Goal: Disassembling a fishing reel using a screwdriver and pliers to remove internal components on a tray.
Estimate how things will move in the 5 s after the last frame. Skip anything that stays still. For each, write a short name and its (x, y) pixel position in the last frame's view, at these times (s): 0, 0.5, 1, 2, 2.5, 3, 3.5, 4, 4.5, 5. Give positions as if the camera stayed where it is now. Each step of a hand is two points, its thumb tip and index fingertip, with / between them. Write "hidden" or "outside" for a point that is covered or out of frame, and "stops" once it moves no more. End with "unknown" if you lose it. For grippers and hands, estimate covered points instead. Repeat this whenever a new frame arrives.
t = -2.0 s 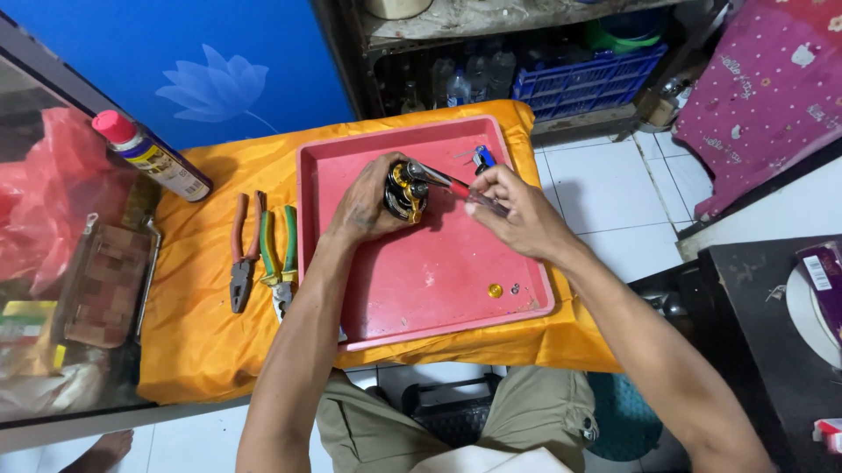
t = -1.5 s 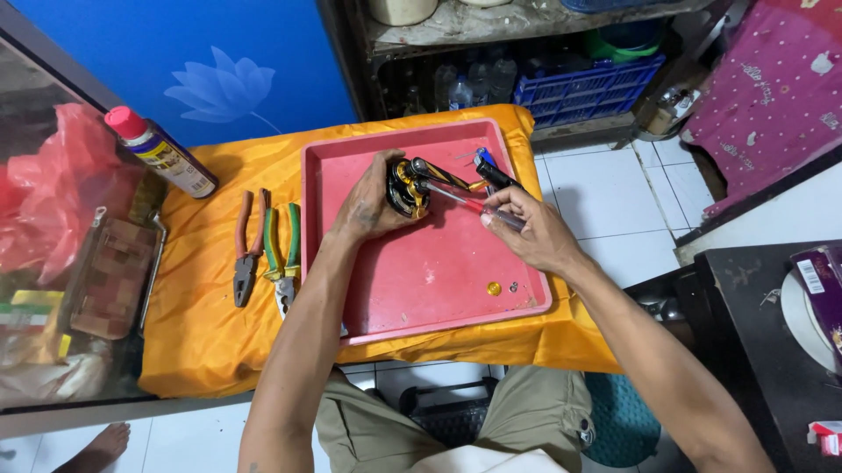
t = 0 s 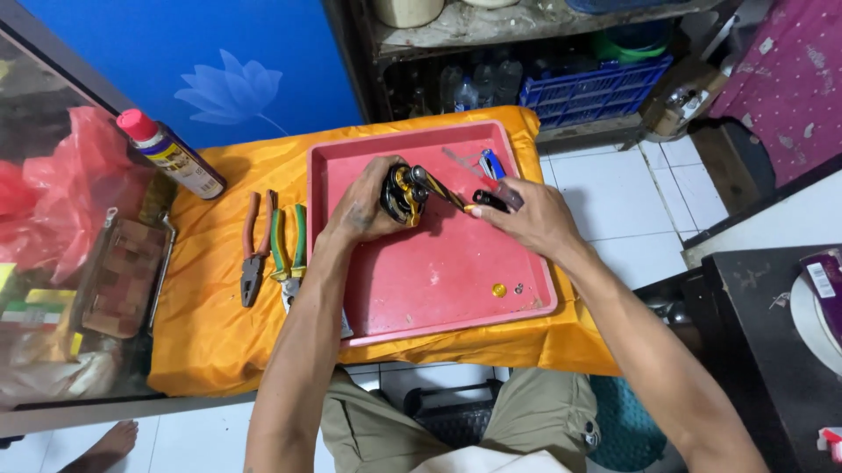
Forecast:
black and gold fishing reel: (404, 194) (398, 187) (416, 223) (423, 207) (428, 204) (429, 202) (421, 196) (415, 195) stops
red-handled screwdriver: (488, 180) (463, 207) (343, 164) (454, 160) (468, 161) (469, 159) (459, 170) (444, 204) (443, 213) (443, 213)
blue folding hex key set: (495, 166) (495, 166) (495, 166) (495, 166) (495, 166) (495, 166) (495, 166) (495, 166) (481, 166) (466, 160)
left hand: (417, 218)/(404, 163) (429, 208)/(398, 159) (432, 229)/(422, 182) (444, 236)/(420, 173) (445, 230)/(425, 173) (444, 233)/(431, 172) (439, 222)/(421, 166) (433, 220)/(414, 168) (443, 225)/(423, 174) (440, 226)/(421, 175)
right hand: (480, 212)/(492, 199) (477, 229)/(481, 208) (361, 189)/(382, 175) (437, 177)/(451, 194) (442, 181)/(456, 191) (449, 176)/(458, 189) (461, 199)/(465, 200) (455, 222)/(461, 201) (479, 182)/(498, 167) (481, 158)/(476, 119)

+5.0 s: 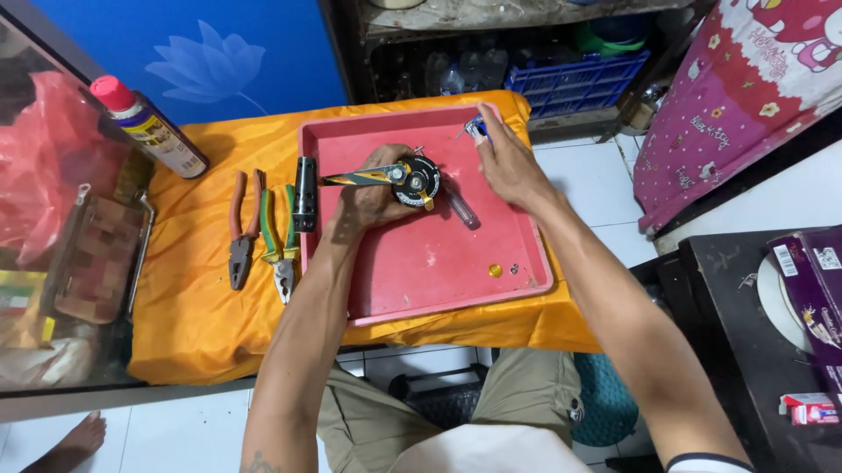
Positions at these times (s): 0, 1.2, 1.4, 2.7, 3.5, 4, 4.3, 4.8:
black and gold fishing reel: (413, 180) (405, 167) (406, 165) (403, 148) (386, 151) stops
blue folding hex key set: (479, 131) (478, 174) (463, 180) (449, 157) (464, 166) (456, 183) stops
left hand: (438, 206)/(420, 153) (428, 194)/(396, 121) (425, 186)/(389, 116) (369, 135)/(429, 140) (347, 124)/(395, 125) (347, 119)/(387, 121) (346, 115)/(387, 121) (350, 118)/(387, 128)
right hand: (481, 137)/(476, 97) (472, 126)/(462, 177) (440, 148)/(445, 176) (415, 135)/(418, 128) (451, 177)/(445, 145) (446, 180)/(445, 145) (434, 198)/(432, 155) (443, 175)/(433, 145)

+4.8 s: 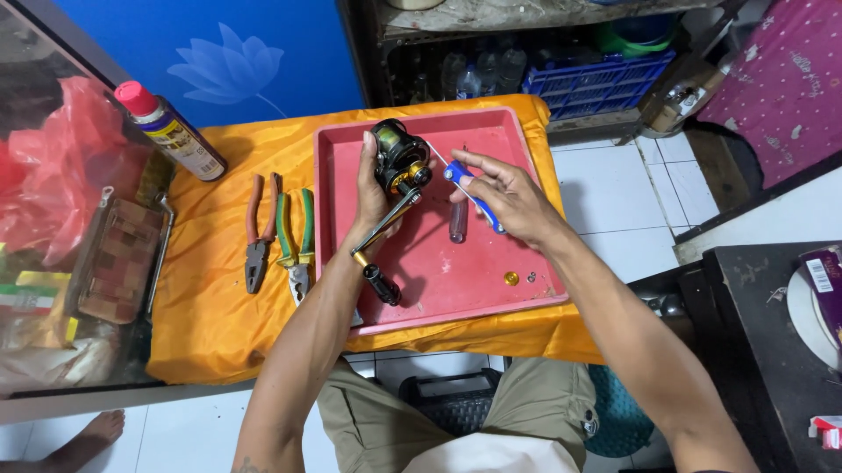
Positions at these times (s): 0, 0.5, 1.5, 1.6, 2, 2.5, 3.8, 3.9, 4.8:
red-handled screwdriver: (459, 194) (459, 194) (459, 194) (459, 194) (462, 184) (465, 195) (482, 188) (481, 187) (463, 189)
blue folding hex key set: (474, 194) (479, 203) (477, 171) (485, 161) (500, 173) stops
left hand: (369, 124)/(405, 133) (363, 124)/(404, 132) (371, 130)/(393, 135) (374, 133)/(392, 137) (380, 128)/(395, 135) (379, 129)/(391, 137) (383, 130)/(393, 138) (384, 130)/(391, 136) (379, 140)/(378, 140)
right hand: (462, 183)/(452, 152) (461, 199)/(446, 158) (481, 185)/(467, 158) (481, 186)/(467, 159) (450, 231)/(454, 193) (492, 217)/(479, 205) (480, 217)/(476, 195) (482, 216)/(476, 194) (471, 210)/(473, 190)

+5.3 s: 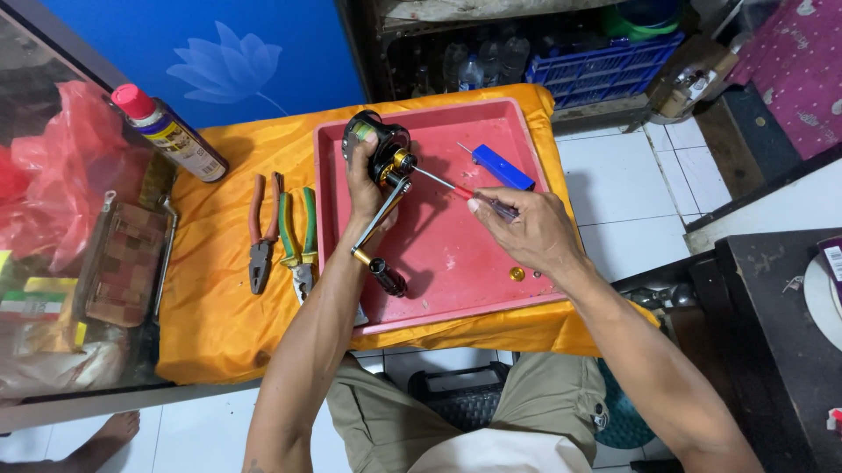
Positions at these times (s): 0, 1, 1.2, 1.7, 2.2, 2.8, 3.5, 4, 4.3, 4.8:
black and gold fishing reel: (383, 150) (385, 151) (387, 150) (384, 150) (384, 149) (383, 151) (390, 148) (398, 137) (382, 137) (391, 142)
red-handled screwdriver: (463, 193) (463, 197) (460, 198) (463, 194) (462, 197) (463, 191) (472, 187) (482, 178) (459, 182) (469, 185)
left hand: (376, 129)/(377, 131) (378, 132)/(376, 132) (379, 135)/(374, 135) (378, 129)/(378, 129) (379, 131)/(379, 130) (378, 133)/(376, 132) (378, 131)/(388, 132) (391, 129)/(388, 117) (370, 113)/(376, 117) (383, 122)/(384, 125)
right hand: (478, 210)/(476, 195) (480, 204)/(472, 216) (476, 205)/(470, 223) (477, 200)/(478, 224) (478, 202)/(478, 229) (470, 210)/(478, 198) (482, 199)/(492, 195) (493, 191)/(502, 187) (468, 196)/(478, 193) (473, 201)/(485, 190)

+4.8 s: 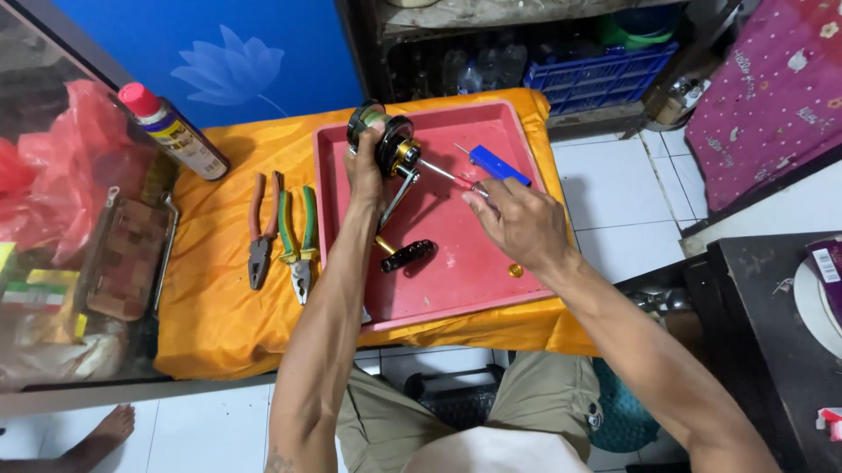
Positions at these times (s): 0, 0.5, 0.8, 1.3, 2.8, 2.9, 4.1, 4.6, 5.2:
red-handled screwdriver: (464, 184) (453, 198) (454, 206) (455, 208) (459, 197) stops
right hand: (468, 198)/(480, 188) (459, 204)/(460, 205) (459, 222)/(448, 197) (455, 226)/(446, 198) (466, 214)/(466, 196) (463, 208)/(467, 192) (461, 213)/(488, 205) (465, 215)/(482, 207) (467, 213)/(481, 202)

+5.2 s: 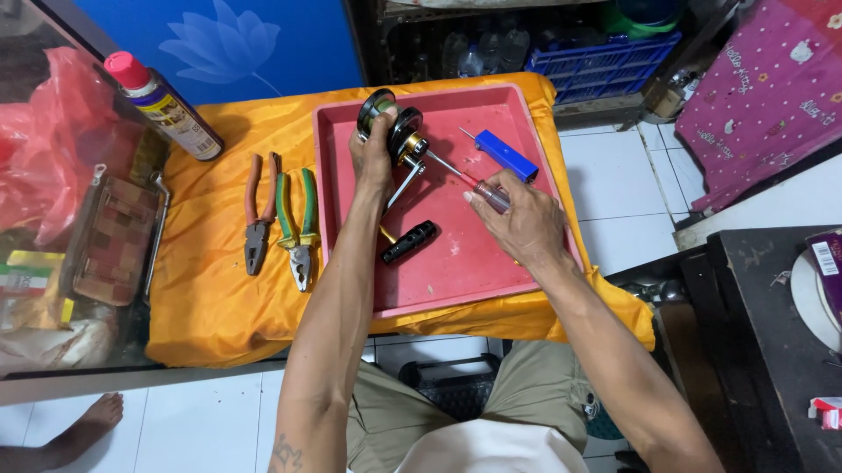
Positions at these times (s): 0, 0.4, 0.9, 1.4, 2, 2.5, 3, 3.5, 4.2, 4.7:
black and gold fishing reel: (396, 131) (398, 131) (397, 131) (396, 132) (396, 131) (406, 130) (411, 129) (426, 140) stops
left hand: (398, 106)/(393, 116) (401, 104)/(395, 115) (397, 105)/(393, 115) (396, 105)/(392, 114) (370, 97)/(395, 103) (379, 97)/(413, 107) (391, 89)/(424, 105) (409, 108)/(439, 126) (410, 101)/(438, 127) (414, 103)/(439, 130)
right hand: (474, 199)/(488, 189) (484, 193)/(488, 197) (475, 198)/(481, 194) (476, 195)/(482, 192) (460, 178)/(459, 163) (416, 178)/(421, 148) (421, 176)/(425, 145) (438, 164)/(436, 160) (443, 160)/(444, 160) (446, 160)/(447, 159)

